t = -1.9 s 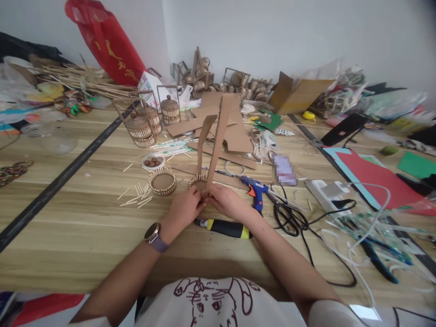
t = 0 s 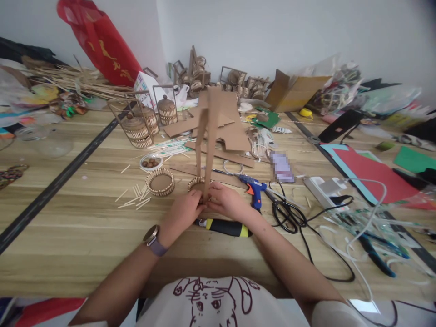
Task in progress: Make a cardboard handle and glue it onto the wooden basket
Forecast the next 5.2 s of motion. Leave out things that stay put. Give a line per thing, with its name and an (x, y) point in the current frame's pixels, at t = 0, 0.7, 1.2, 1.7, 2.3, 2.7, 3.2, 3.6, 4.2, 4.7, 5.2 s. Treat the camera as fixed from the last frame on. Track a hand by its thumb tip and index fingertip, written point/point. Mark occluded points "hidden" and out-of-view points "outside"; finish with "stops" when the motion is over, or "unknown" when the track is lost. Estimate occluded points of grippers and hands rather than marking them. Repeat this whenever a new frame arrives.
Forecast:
small round wooden basket with cardboard handle: (198, 186) (200, 188) (199, 188) (200, 188) (204, 196) (203, 197) (203, 198) (203, 198) (205, 198) (205, 204) (205, 204)
long straight cardboard strip: (211, 145) (223, 148) (223, 148) (223, 150) (229, 162) (239, 166) (246, 168) (239, 164) (240, 166) (235, 151) (234, 149)
left hand: (202, 205)/(202, 201) (204, 205)/(202, 205) (203, 205)/(201, 206) (203, 204)/(202, 206) (198, 181)/(196, 174) (199, 156)/(208, 149) (193, 159)/(205, 156) (198, 167)/(206, 156) (203, 164)/(207, 164) (232, 164)/(232, 151) (228, 169)/(234, 163)
right hand: (206, 204)/(204, 202) (210, 205)/(205, 202) (210, 205)/(205, 201) (210, 205)/(205, 204) (217, 205)/(208, 201) (214, 204)/(211, 190) (219, 197)/(217, 201) (219, 192)/(216, 195) (237, 176)/(227, 165) (236, 166)/(221, 168) (234, 171)/(218, 169)

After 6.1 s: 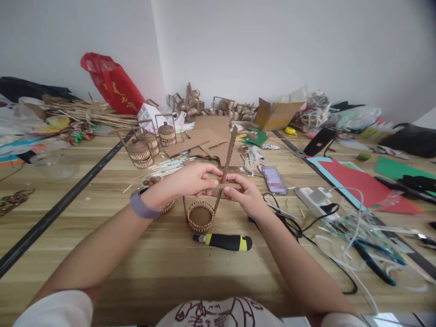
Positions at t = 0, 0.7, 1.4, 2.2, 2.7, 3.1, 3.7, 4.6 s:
left hand: (217, 183)/(222, 177) (207, 186)/(211, 176) (216, 188)/(225, 186) (217, 189)/(227, 187) (219, 185)/(225, 188) (224, 178)/(228, 171) (229, 183)/(226, 181) (227, 189)/(235, 180)

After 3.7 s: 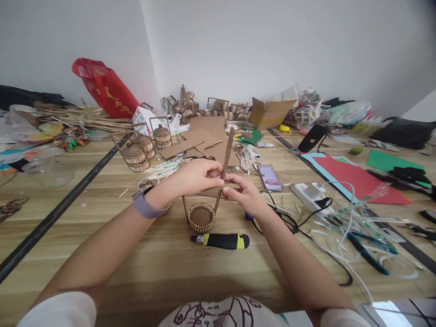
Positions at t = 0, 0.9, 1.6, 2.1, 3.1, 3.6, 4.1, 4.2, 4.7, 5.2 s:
small round wooden basket with cardboard handle: (200, 216) (200, 217) (197, 217) (194, 218) (193, 219) stops
long straight cardboard strip: (225, 166) (226, 166) (225, 168) (223, 170) (220, 170) (219, 170) (217, 170) (215, 170) (214, 172) (220, 172)
left hand: (222, 183)/(221, 181) (222, 188)/(229, 179) (222, 190)/(226, 178) (220, 191)/(222, 178) (222, 190)/(212, 180) (220, 190)/(216, 181) (217, 190)/(214, 183) (212, 193)/(211, 183) (210, 195)/(207, 194) (205, 193)/(207, 193)
right hand: (221, 189)/(219, 182) (220, 190)/(219, 182) (221, 186)/(229, 195) (217, 190)/(224, 195) (217, 191)/(217, 198) (213, 192)/(216, 202) (217, 192)/(217, 202) (217, 193)/(216, 202) (213, 193)/(212, 210) (209, 195)/(205, 193)

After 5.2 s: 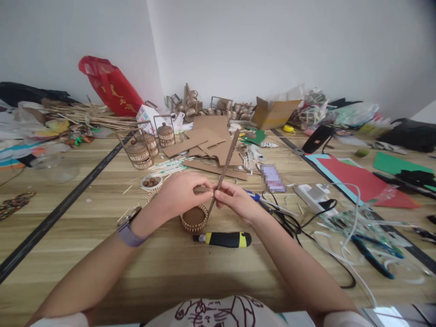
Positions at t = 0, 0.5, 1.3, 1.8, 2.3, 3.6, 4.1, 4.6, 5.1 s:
left hand: (209, 191)/(210, 191) (203, 190)/(205, 191) (203, 186)/(204, 189) (196, 180)/(197, 169) (189, 189)/(192, 183) (212, 188)/(214, 184) (212, 201)/(217, 191) (215, 205)/(220, 187) (212, 206)/(219, 186)
right hand: (213, 193)/(209, 192) (212, 195)/(206, 192) (209, 194)/(209, 199) (208, 194)/(209, 200) (211, 193)/(211, 200) (212, 189)/(213, 192) (213, 190)/(213, 197) stops

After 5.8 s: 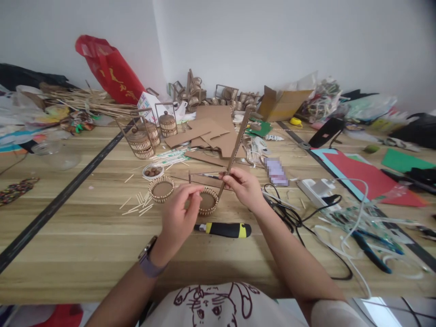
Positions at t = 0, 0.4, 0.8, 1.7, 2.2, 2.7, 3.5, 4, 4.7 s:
small round wooden basket with cardboard handle: (207, 201) (205, 195) (197, 198) (193, 191) (194, 192) (211, 199) (210, 201) (211, 200) (215, 196)
long straight cardboard strip: (234, 156) (232, 157) (233, 157) (171, 152) (166, 153) (208, 159) (208, 162) (206, 162) (203, 160)
left hand: (195, 191)/(203, 189) (216, 184)/(220, 174) (222, 182)/(226, 176) (184, 179)/(183, 175) (180, 180)/(177, 179) (210, 183)/(212, 181) stops
right hand: (222, 176)/(221, 182) (221, 178)/(223, 186) (222, 179)/(219, 184) (229, 190)/(225, 193) (236, 191)/(233, 195) (220, 196)/(215, 192) (210, 196)/(208, 202) (208, 195)/(206, 201) (223, 197)/(218, 195)

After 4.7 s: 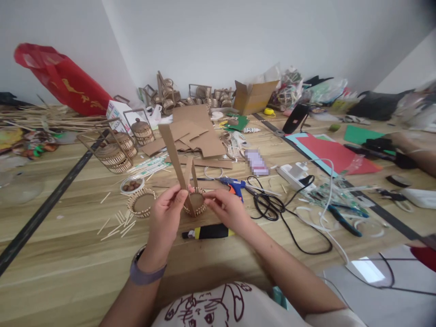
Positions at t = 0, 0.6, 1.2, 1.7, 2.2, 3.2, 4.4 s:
long straight cardboard strip: (177, 166) (178, 167) (185, 167) (192, 165) (193, 165) (177, 157) hidden
black-handled scissors: (264, 200) (268, 202) (257, 206) (215, 197) (213, 197) (215, 195) (219, 195)
right hand: (205, 200)/(201, 199) (271, 208)/(264, 199) (246, 217)/(241, 194) (209, 213)/(208, 185) (205, 207)/(210, 186) (210, 197)/(216, 192) (216, 208)/(215, 188)

